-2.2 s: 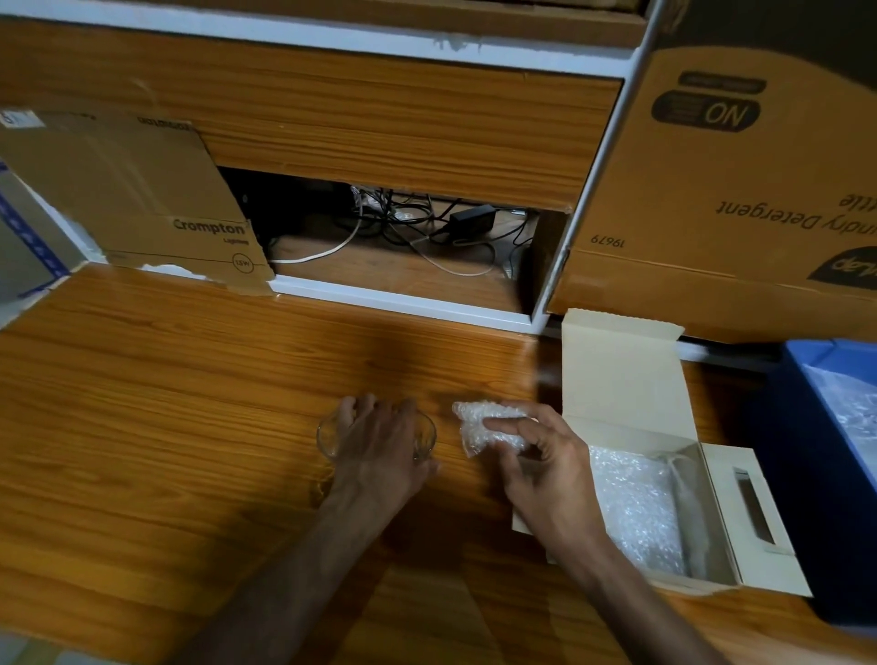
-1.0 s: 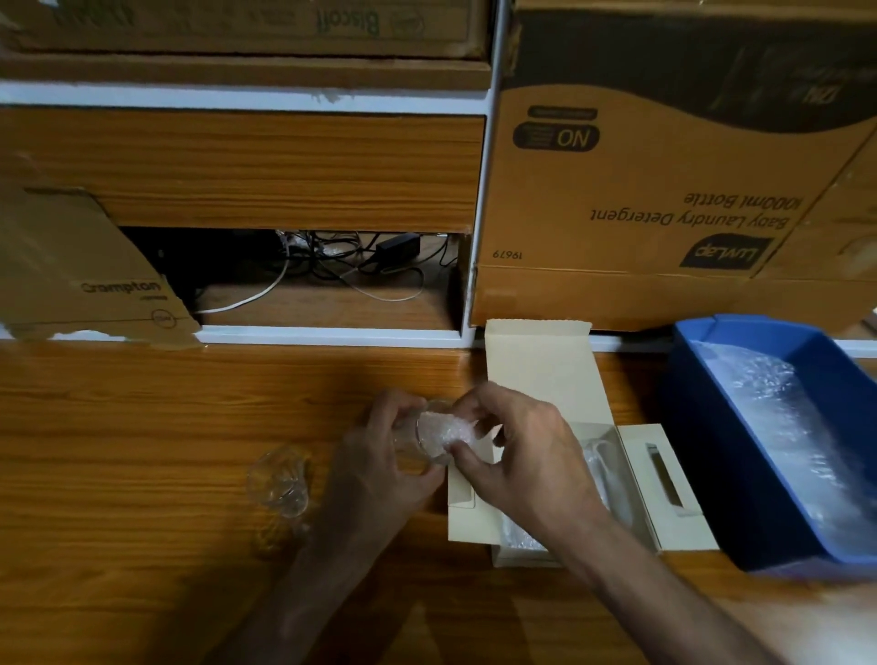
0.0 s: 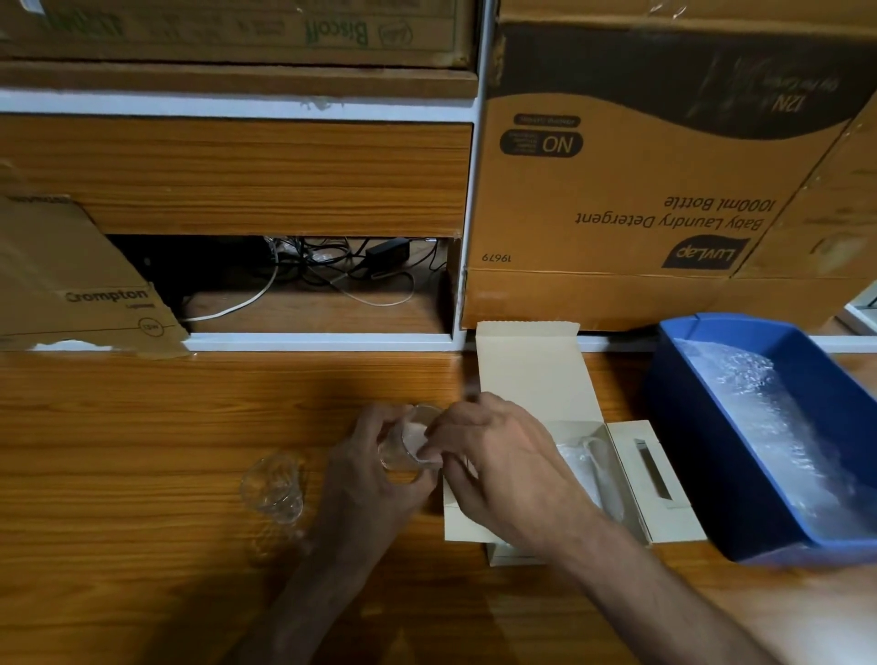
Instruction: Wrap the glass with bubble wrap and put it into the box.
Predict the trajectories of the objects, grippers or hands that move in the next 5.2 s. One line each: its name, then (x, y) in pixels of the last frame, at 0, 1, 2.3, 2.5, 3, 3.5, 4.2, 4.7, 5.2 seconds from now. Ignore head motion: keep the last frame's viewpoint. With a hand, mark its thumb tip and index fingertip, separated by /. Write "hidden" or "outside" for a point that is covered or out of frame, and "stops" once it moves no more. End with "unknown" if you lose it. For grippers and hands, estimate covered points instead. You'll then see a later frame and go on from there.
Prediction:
small clear glass: (407, 443) (424, 447) (572, 445) (604, 454) (594, 491) (594, 489) hidden hidden hidden
small bubble wrap wad: (415, 440) (418, 439) (555, 438) (580, 447) hidden hidden hidden hidden hidden
left hand: (443, 467)/(411, 411) (456, 474)/(416, 419) (571, 477)/(537, 401) (593, 478)/(560, 407) (557, 485)/(550, 443) (530, 486)/(532, 455) (642, 428)/(632, 382) (785, 414)/(771, 366) (755, 420)/(763, 385)
right hand: (450, 458)/(422, 458) (470, 496)/(420, 443) (560, 457)/(551, 426) (583, 452)/(570, 438) (551, 459)/(564, 468) (565, 469)/(567, 434) (687, 446)/(691, 389) (794, 467)/(800, 406) (768, 460)/(749, 444)

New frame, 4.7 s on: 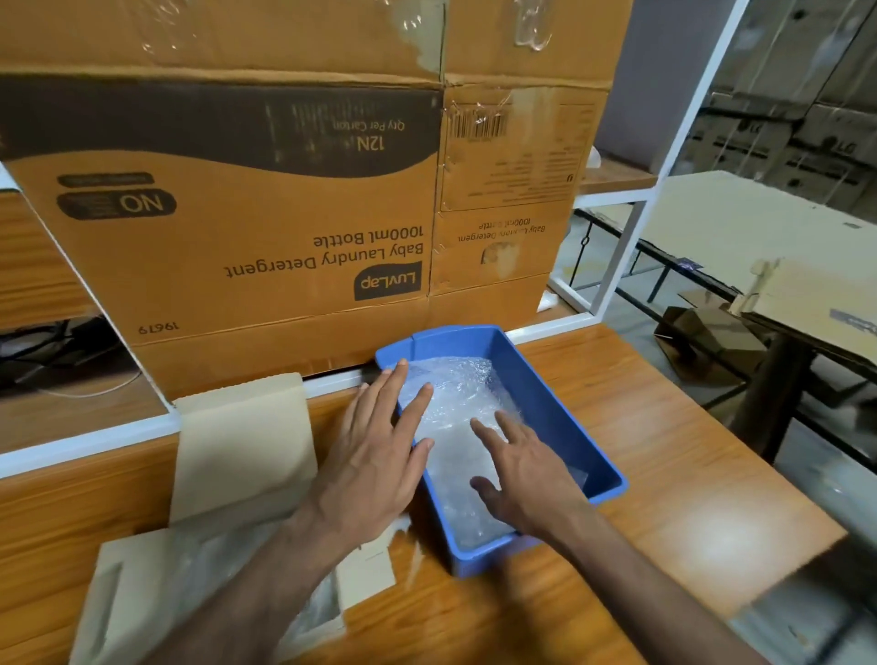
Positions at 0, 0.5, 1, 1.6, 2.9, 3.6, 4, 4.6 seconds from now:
bubble wrap sheet: (466, 432) (471, 432) (471, 431) (470, 405) (143, 560) (114, 535) (123, 501) (143, 544)
left hand: (426, 436)/(422, 388) (421, 444)/(430, 405) (428, 431)/(435, 389) (405, 392)/(406, 382) (80, 485)/(112, 481) (59, 452)/(111, 448) (95, 458)/(102, 454) (93, 433)/(130, 436)
right hand: (471, 474)/(475, 411) (474, 465)/(465, 451) (504, 428)/(498, 420) (484, 409)/(486, 377) (141, 458)/(195, 393) (168, 494)/(177, 430) (185, 467)/(187, 442) (200, 608)/(203, 588)

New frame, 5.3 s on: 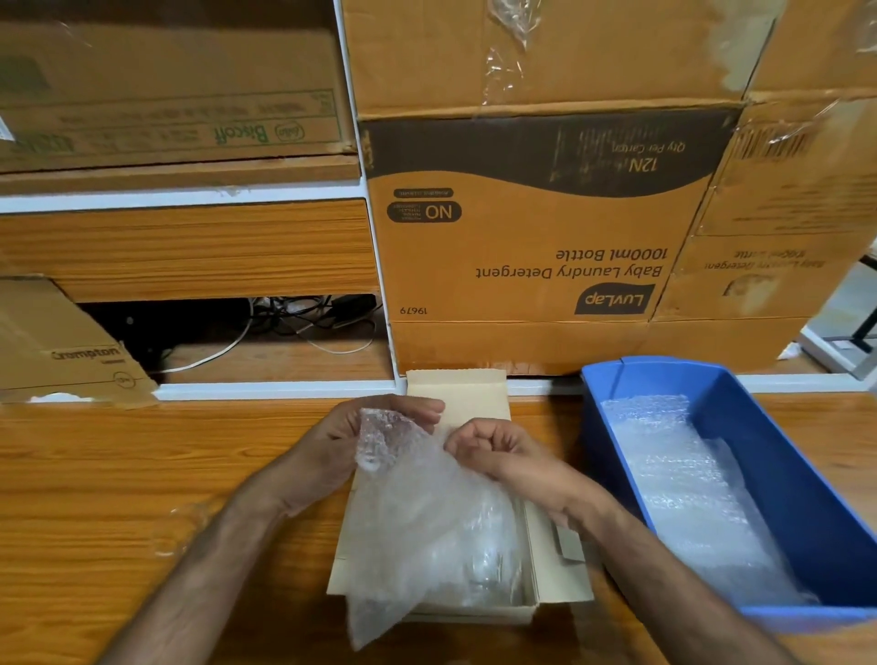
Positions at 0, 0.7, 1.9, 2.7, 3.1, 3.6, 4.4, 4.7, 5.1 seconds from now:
bubble wrap sheet: (418, 514) (418, 462) (426, 426) (409, 469) (390, 459) (405, 457) (408, 514) (406, 492) (402, 492)
left hand: (407, 434)/(427, 419) (355, 443)/(384, 445) (354, 375)/(367, 400) (371, 464)/(386, 432) (346, 462)/(365, 463) (364, 464)/(368, 428) (381, 522)/(386, 503) (382, 517)/(389, 478) (384, 504)/(379, 496)
right hand: (453, 452)/(446, 457) (462, 423)/(490, 391) (490, 403)/(504, 423) (468, 430)/(454, 418) (471, 420)/(442, 428) (460, 423)/(448, 411) (473, 484)/(451, 500) (448, 479)/(473, 431) (449, 483)/(444, 470)

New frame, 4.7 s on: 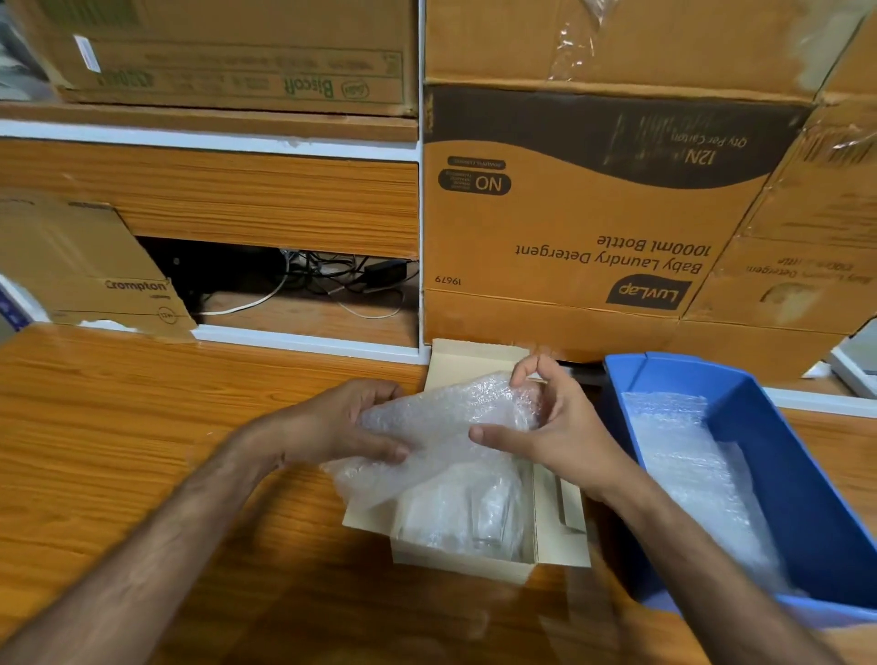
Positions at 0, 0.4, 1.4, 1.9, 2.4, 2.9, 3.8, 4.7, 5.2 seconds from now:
bubble wrap sheet: (432, 436) (427, 437) (429, 400) (422, 406) (450, 412) (442, 437) (375, 406) (303, 424) (292, 409)
left hand: (407, 456)/(415, 425) (410, 446)/(405, 439) (430, 394)/(434, 375) (436, 406)/(451, 371) (450, 393)/(453, 379) (432, 399)/(433, 376) (349, 384)/(356, 377) (300, 422)/(300, 419) (268, 410)/(280, 396)
right hand: (475, 427)/(501, 390) (472, 434)/(470, 421) (465, 414)/(463, 386) (463, 466)/(436, 443) (463, 404)/(454, 390) (472, 413)/(441, 414) (394, 402)/(381, 386) (298, 444)/(300, 405) (292, 416)/(293, 400)

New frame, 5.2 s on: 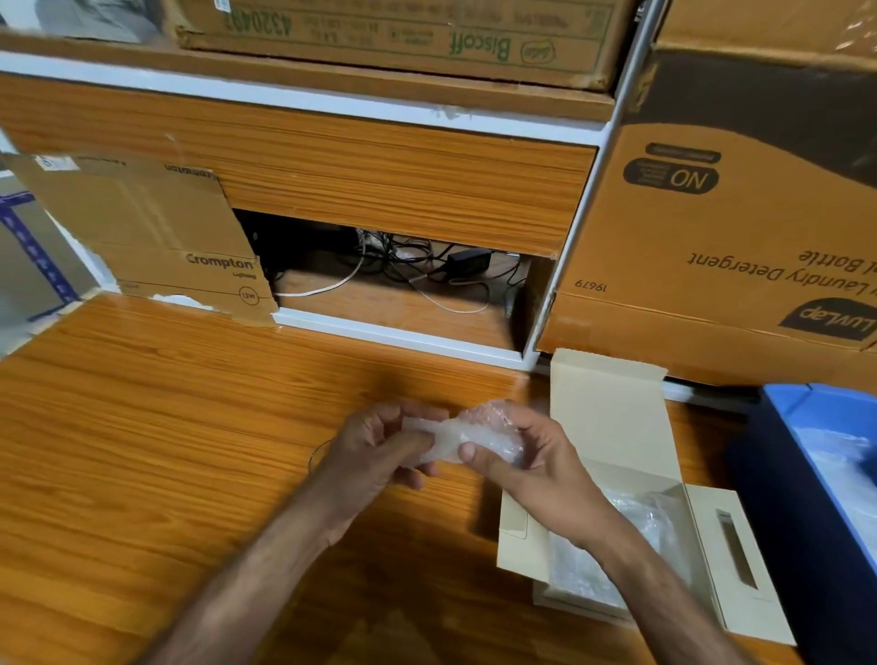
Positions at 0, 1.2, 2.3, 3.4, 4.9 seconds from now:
small clear glass: (323, 461) (333, 474) (533, 475) (626, 518) (595, 529)
bubble wrap sheet: (463, 437) (419, 442) (550, 473) (632, 501) (595, 519)
left hand: (433, 436)/(447, 420) (363, 506)/(333, 438) (570, 512)/(563, 432) (670, 525)/(627, 467) (600, 535)/(602, 512)
right hand: (467, 447)/(461, 426) (418, 452)/(414, 427) (557, 478)/(570, 470) (710, 523)/(673, 472) (620, 532)/(621, 527)

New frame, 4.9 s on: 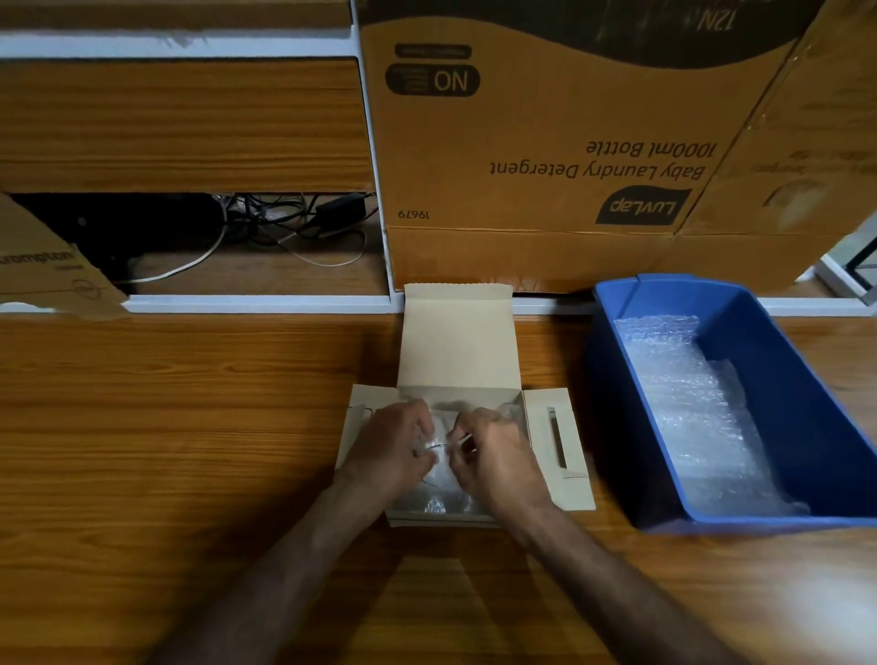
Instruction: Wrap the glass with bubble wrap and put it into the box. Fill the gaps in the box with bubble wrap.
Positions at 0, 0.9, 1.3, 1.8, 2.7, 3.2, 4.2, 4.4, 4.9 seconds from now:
small clear glass: (428, 450) (443, 459) (443, 453) (444, 452) (439, 459) (439, 459) (439, 459) (439, 459) hidden
bubble wrap sheet: (430, 441) (444, 448) (445, 443) (445, 443) hidden hidden (519, 436) (519, 436) hidden
bubble wrap sheet: (696, 415) (696, 415) (696, 415) (696, 415) (696, 415) (696, 415) (690, 406) (713, 410) (727, 332)
left hand: (439, 454)/(433, 434) (434, 472)/(441, 438) (462, 472)/(456, 412) (459, 475)/(450, 411) (502, 406)/(507, 359) (651, 392)/(655, 342) (687, 375)/(689, 332) (679, 374)/(696, 326) (665, 311)/(666, 308)
right hand: (452, 448)/(447, 444) (480, 437)/(483, 402) (485, 500)/(476, 403) (489, 495)/(483, 397) (532, 423)/(557, 363) (702, 431)/(744, 372) (686, 414)/(665, 406) (737, 391)/(722, 369) (723, 339)/(738, 283)

